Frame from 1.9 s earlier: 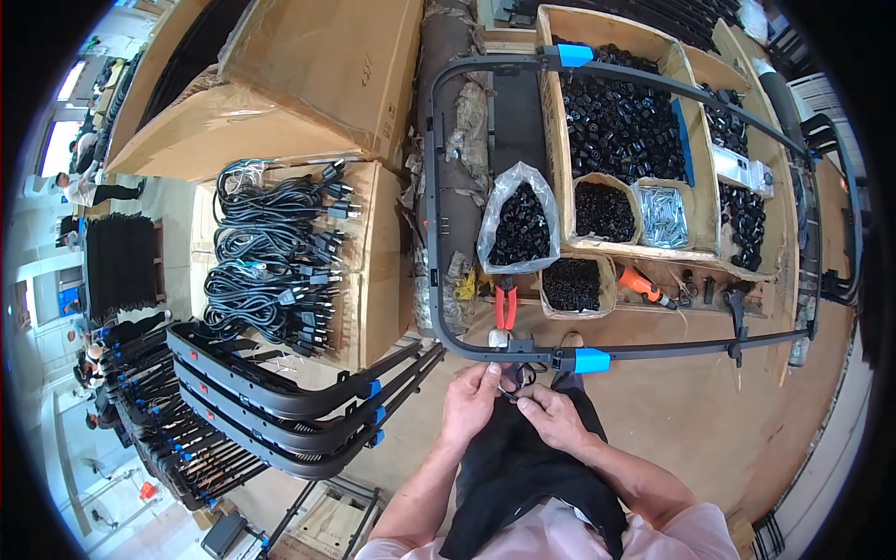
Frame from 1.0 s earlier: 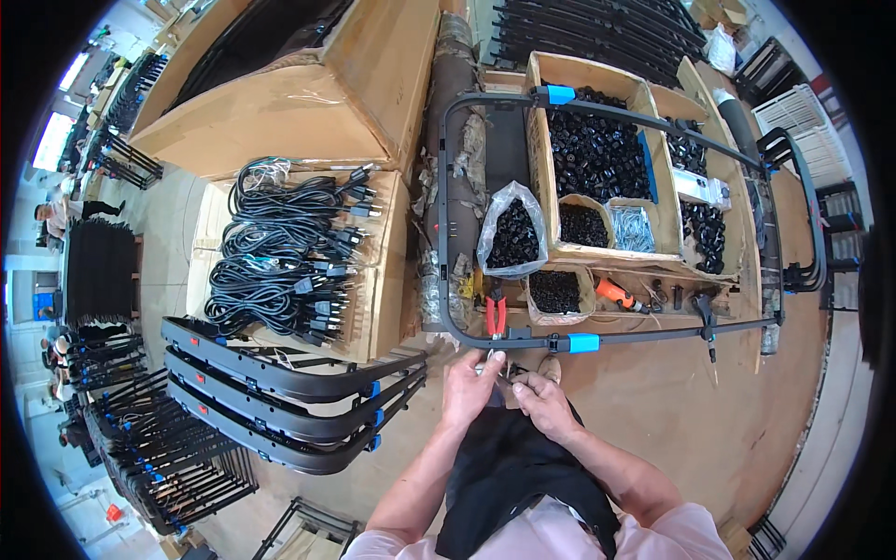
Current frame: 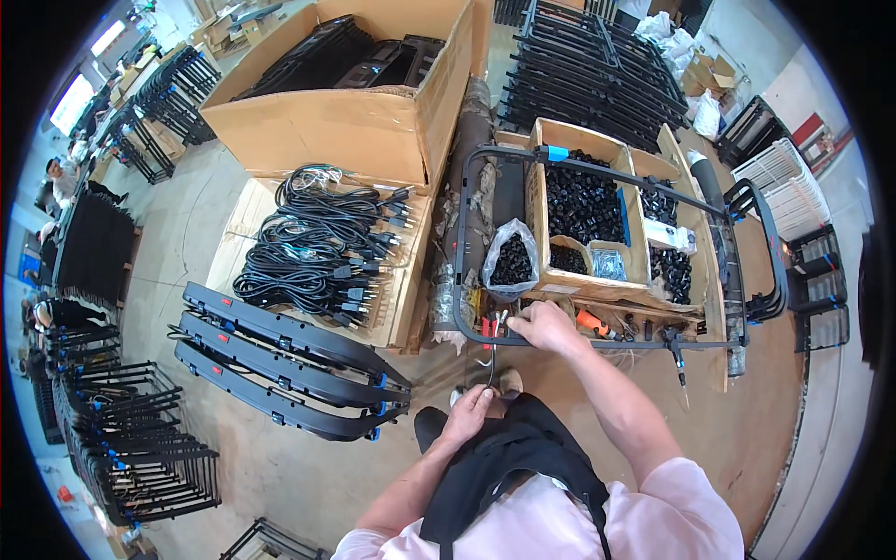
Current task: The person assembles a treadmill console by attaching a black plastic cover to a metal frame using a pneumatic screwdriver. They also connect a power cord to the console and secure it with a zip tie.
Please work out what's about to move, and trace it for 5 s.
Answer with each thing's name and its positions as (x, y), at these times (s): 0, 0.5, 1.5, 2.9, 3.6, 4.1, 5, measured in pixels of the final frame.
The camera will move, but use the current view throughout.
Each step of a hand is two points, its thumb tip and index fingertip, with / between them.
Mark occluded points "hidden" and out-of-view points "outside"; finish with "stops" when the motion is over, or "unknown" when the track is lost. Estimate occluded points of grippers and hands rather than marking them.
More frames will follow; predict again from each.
black power cord: (491, 367) (483, 370) (484, 338) (491, 337) (491, 344) (491, 354) (493, 334)
small black cord clip: hidden hidden hidden (494, 259) (532, 290) (503, 361) hidden
left hand: (488, 393)/(492, 394) (483, 397)/(487, 394) (483, 359)/(489, 361) (489, 349)/(495, 352) (490, 349)/(495, 354) (488, 351)/(490, 354) (489, 361)/(489, 358)
right hand: (510, 325)/(518, 326) (500, 294)/(498, 306) (476, 276)/(487, 285) (504, 267)/(501, 261) (537, 298)/(533, 291) (509, 361)/(505, 363) (494, 362)/(481, 354)

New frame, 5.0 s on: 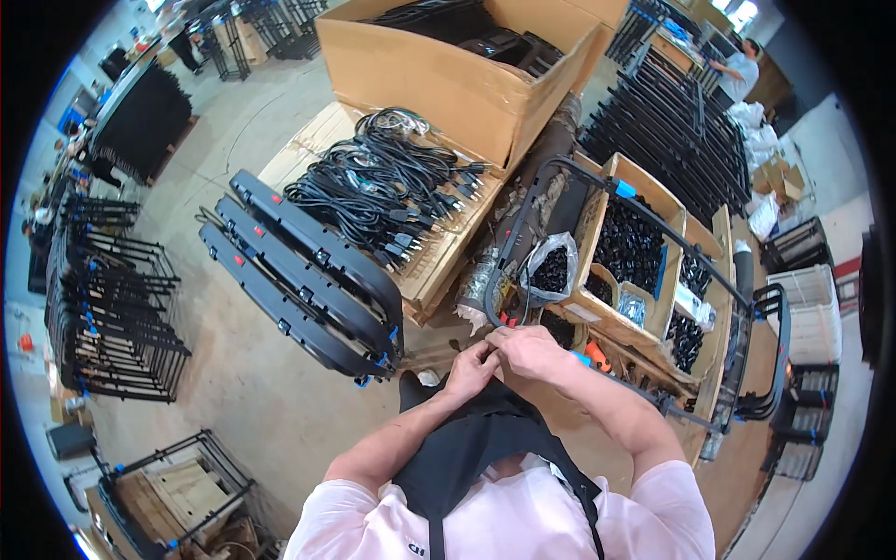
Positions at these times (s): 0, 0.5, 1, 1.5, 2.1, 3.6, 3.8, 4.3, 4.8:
black power cord: (512, 329) (499, 343) (496, 350) (493, 348) (500, 352) (495, 352) (495, 351) (511, 338) (504, 335)
red-handled pliers: (510, 318) (510, 318) (510, 318) (510, 318) (510, 318) (514, 385) (516, 386) (517, 383) (500, 377)
left hand: (499, 353)/(499, 351) (499, 352)/(501, 351) (494, 353)/(498, 355) (495, 352)/(497, 360) (494, 361)/(496, 368) (493, 351)/(498, 360) (492, 350)/(500, 357) (511, 313)/(499, 306) (526, 310)/(513, 306)
right hand: (505, 354)/(496, 343) (512, 348)/(511, 338) (507, 349)/(501, 342) (507, 351)/(501, 342) (500, 360)/(512, 350) (504, 412)/(524, 368) (503, 411)/(524, 367) (499, 405)/(520, 362) (487, 388)/(511, 360)

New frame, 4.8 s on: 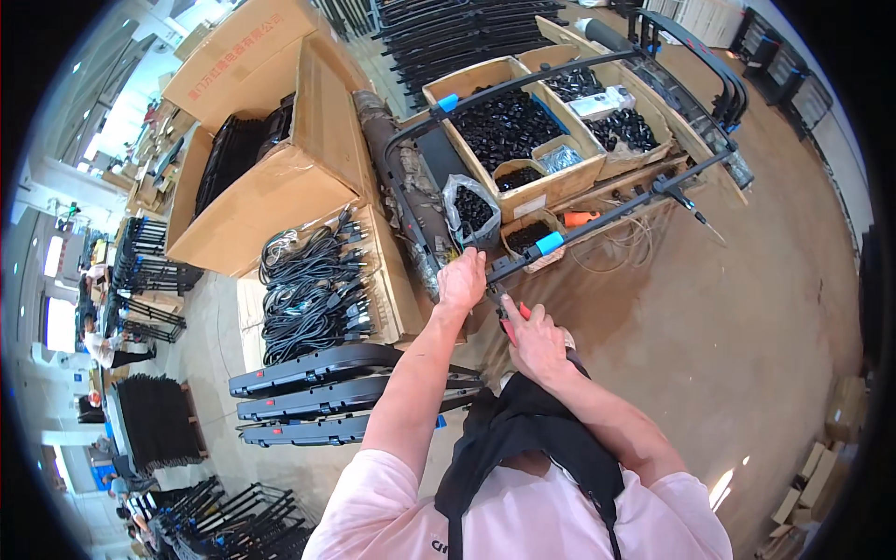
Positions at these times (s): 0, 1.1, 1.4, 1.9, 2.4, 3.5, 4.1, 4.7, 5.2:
black power cord: (489, 288) (493, 296) (485, 292) (468, 272) (482, 353) stops
red-handled pliers: (510, 319) (535, 318) (517, 295) (502, 279) stops
black plastic console cover: hidden hidden hidden hidden hidden (284, 100) (431, 203) (439, 205) (424, 199)
left hand: (483, 255)/(474, 263) (479, 252)/(472, 263) (476, 254)/(466, 244) (470, 250)/(462, 256) (252, 164)/(250, 169) (282, 149)/(271, 156) (456, 276)/(424, 273) (454, 280)/(430, 271) (508, 215)/(506, 213)
right hand: (517, 335)/(510, 299) (546, 334)/(541, 315) (520, 311)/(529, 303) (511, 320)/(519, 317) (587, 291)/(591, 294) (445, 86)/(441, 92) (456, 202)/(454, 204) (457, 212)/(458, 211) (608, 200)/(606, 215)

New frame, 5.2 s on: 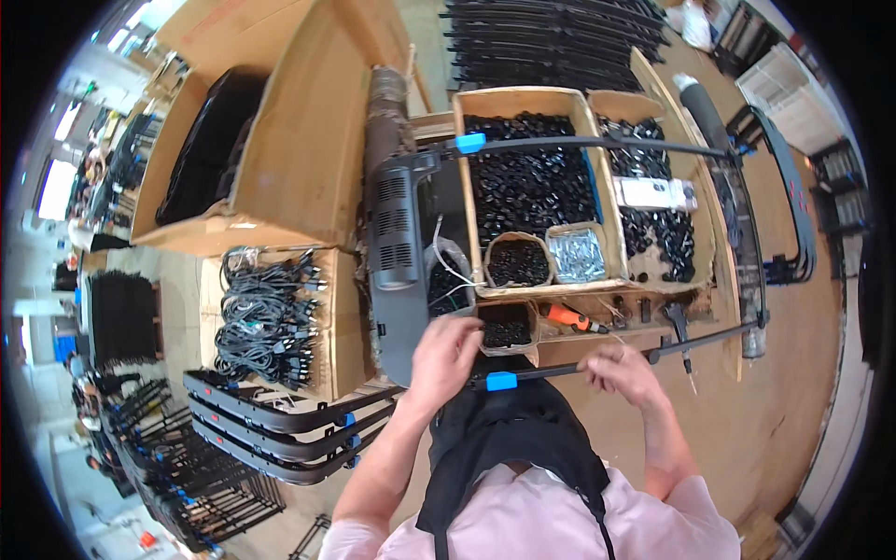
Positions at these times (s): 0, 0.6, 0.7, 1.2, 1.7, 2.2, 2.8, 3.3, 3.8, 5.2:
orange pneumatic screwdriver: (571, 318) (571, 318) (571, 318) (577, 319) (604, 356) (622, 402) (680, 413) (639, 333) (577, 303) (409, 264)
handful of black screws: hidden hidden hidden hidden (500, 333) (507, 327) (515, 304) (512, 321) (479, 327) (414, 300)
left hand: (473, 336)/(473, 328) (495, 341)/(504, 339) (492, 342)/(500, 339) (512, 326)/(507, 335) (514, 321)/(513, 331) (518, 319)/(519, 328) (524, 287)/(527, 299) (517, 298)/(528, 294) (474, 305)/(481, 295) (395, 273)/(409, 273)
right hand: (590, 359)/(581, 365) (559, 370)/(552, 375) (555, 349)/(548, 353) (561, 312)/(563, 318) (599, 352)/(596, 344) (605, 397)/(615, 382) (648, 408)/(679, 373) (607, 344)/(627, 292) (548, 320)/(558, 266) (389, 289)/(386, 243)

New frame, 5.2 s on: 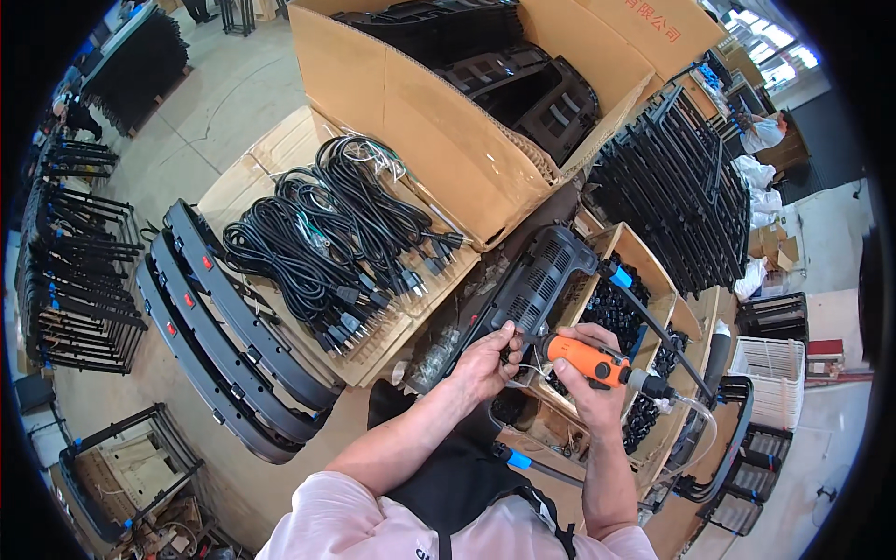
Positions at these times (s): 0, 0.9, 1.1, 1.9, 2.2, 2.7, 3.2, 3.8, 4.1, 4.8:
orange pneumatic screwdriver: (588, 361) (544, 319) (542, 316) (587, 440) (584, 475) (563, 499) (529, 485) (523, 478) (542, 495) (525, 488)
handful of black screws: (505, 356) (514, 392) (512, 389) (501, 416) (499, 449) (489, 475) (473, 472) (470, 469) (465, 460) (464, 455)
left hand: (508, 322)/(519, 332) (519, 367)/(530, 372) (520, 366)/(530, 371) (505, 387)/(513, 397) (505, 423)/(515, 428) (491, 451)/(506, 457) (480, 452)/(490, 457) (477, 450)/(491, 455) (470, 437)/(478, 445) (465, 429)/(476, 436)
right hand: (558, 364)/(581, 328) (516, 321)/(527, 298) (514, 323)/(524, 297) (561, 444)/(584, 412) (560, 480)/(579, 452) (538, 502)/(556, 479) (507, 484)/(519, 463) (503, 481)/(515, 457) (513, 494)/(533, 470) (499, 487)/(515, 463)

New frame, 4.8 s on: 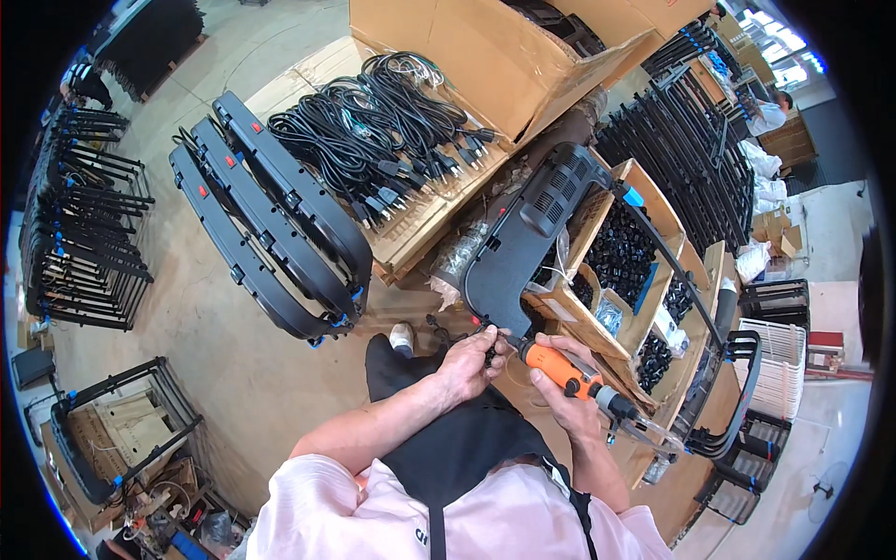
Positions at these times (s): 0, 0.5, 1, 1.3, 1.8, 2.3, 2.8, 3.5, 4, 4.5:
orange pneumatic screwdriver: (563, 372) (535, 351) (531, 341) (561, 345) (564, 331) (551, 280) (525, 268) (571, 285) (652, 281) (682, 191)
handful of black screws: (490, 357) (484, 364) (480, 363) (474, 347) (487, 321) (495, 315) (484, 329) (476, 309) (559, 277) (590, 276)
left hand: (491, 328)/(503, 336) (488, 339)/(502, 352) (492, 345)/(503, 351) (479, 317)/(491, 324) (485, 289)/(499, 296) (490, 289)/(509, 294) (493, 303)/(500, 312) (481, 274)/(489, 290) (562, 247)/(576, 254) (590, 253)/(603, 259)
right hand: (535, 374)/(552, 342) (509, 351)/(518, 324) (505, 343)/(514, 316) (529, 349)/(548, 313) (534, 333)/(553, 298) (521, 285)/(540, 249) (496, 272)/(504, 248) (537, 290)/(560, 250) (626, 281)/(642, 251) (666, 188)/(673, 172)

